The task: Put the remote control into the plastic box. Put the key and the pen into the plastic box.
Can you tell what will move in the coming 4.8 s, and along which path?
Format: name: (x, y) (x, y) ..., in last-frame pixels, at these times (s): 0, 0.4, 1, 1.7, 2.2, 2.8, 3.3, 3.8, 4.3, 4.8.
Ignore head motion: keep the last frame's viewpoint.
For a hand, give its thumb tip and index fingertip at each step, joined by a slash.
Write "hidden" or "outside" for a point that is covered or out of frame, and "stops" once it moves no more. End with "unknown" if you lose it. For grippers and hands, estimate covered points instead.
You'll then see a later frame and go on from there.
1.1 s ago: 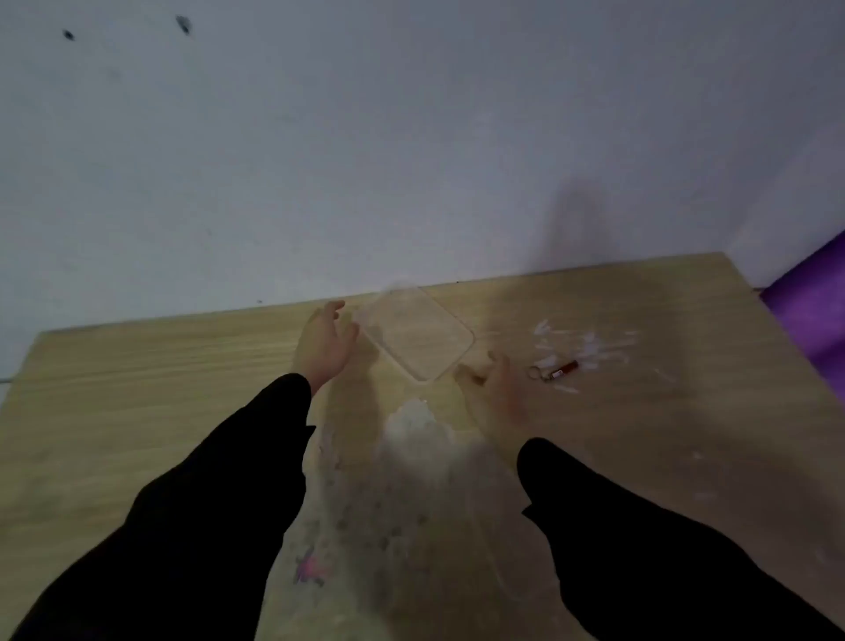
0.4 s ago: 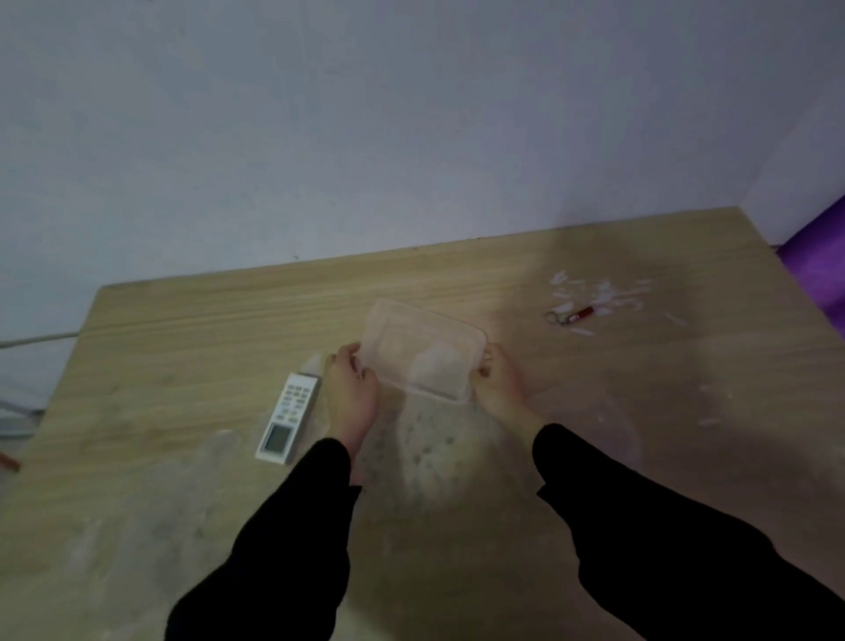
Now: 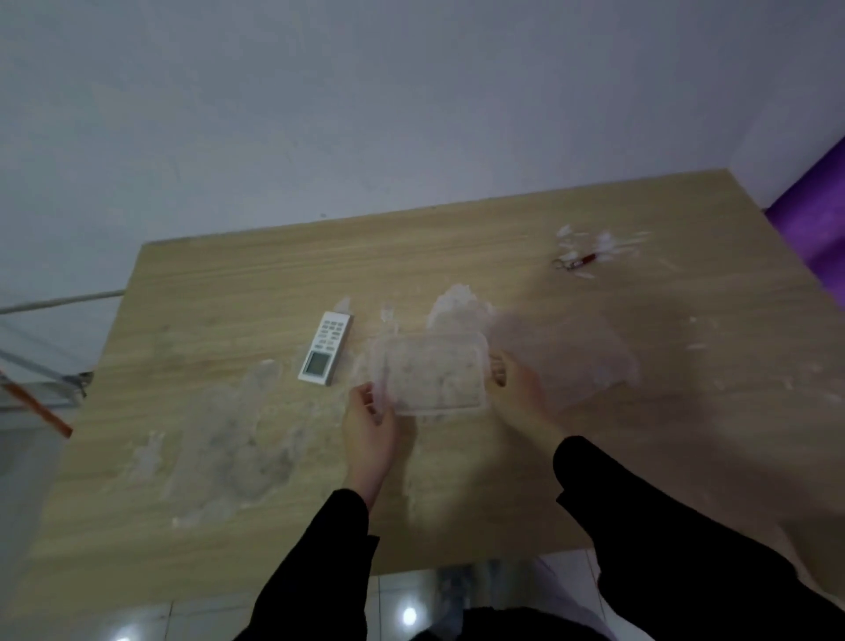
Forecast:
clear plastic box: (432, 374) (435, 390) (436, 392) (440, 396) (433, 403) stops
white remote control: (325, 348) (324, 348) (393, 338) (428, 416) stops
red pen keychain with key: (576, 262) (576, 262) (576, 262) (576, 262) (576, 262) (535, 249) (435, 344) (420, 387) (415, 392) (410, 396)
clear plastic lid: (570, 359) (570, 359) (570, 359) (570, 359) (570, 359) (570, 359) (570, 359) (570, 359) (570, 349) (447, 328)
left hand: (386, 402)/(378, 389) (338, 396)/(321, 386) (379, 379)/(371, 348) (413, 389)/(417, 375) (482, 336)/(466, 311) (487, 306)/(470, 288) (431, 349)/(432, 342) (397, 379)/(398, 384) (417, 359)/(420, 347) (400, 346)/(389, 326)
right hand: (490, 380)/(486, 359) (486, 401)/(482, 389) (490, 406)/(485, 393) (492, 393)/(485, 388) (585, 289)/(584, 287) (534, 266)/(537, 260) (448, 351)/(444, 346) (449, 378)/(441, 386) (529, 380)/(533, 380) (518, 324)/(515, 328)

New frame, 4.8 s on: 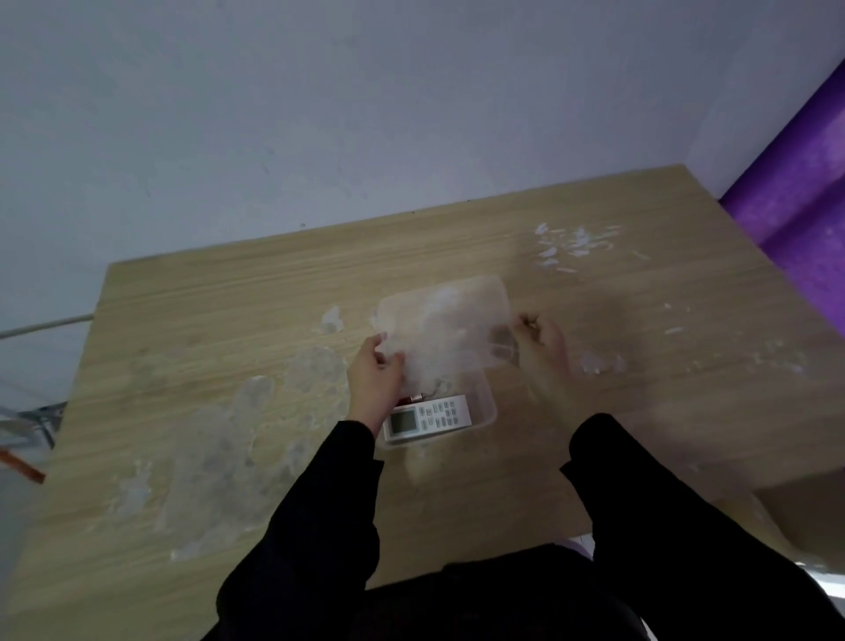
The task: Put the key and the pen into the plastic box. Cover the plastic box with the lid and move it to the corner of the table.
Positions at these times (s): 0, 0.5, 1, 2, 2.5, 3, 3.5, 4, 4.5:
clear plastic box: (437, 407) (437, 407) (437, 407) (437, 407) (437, 407) (437, 407) (437, 407) (434, 400) (542, 296)
white remote control: (428, 418) (428, 418) (428, 418) (428, 418) (428, 418) (428, 418) (428, 418) (429, 417) (541, 307)
red pen keychain with key: (416, 398) (416, 398) (416, 398) hidden hidden hidden hidden (414, 393) (529, 286)
clear plastic lid: (445, 328) (430, 393) (428, 395) (429, 391) (422, 391) (421, 391) (424, 392) (435, 390) (551, 280)
left hand: (398, 349)/(384, 331) (374, 407)/(362, 381) (369, 415)/(361, 390) (426, 404)/(397, 364) (430, 394)/(401, 351) (414, 391)/(400, 355) (402, 393)/(372, 364) (398, 401)/(382, 393) (516, 296)/(512, 289)
right hand: (513, 319)/(511, 323) (491, 391)/(487, 383) (495, 394)/(489, 386) (437, 379)/(447, 348) (429, 388)/(424, 346) (422, 398)/(423, 352) (444, 387)/(468, 345) (480, 397)/(488, 393) (603, 296)/(603, 288)

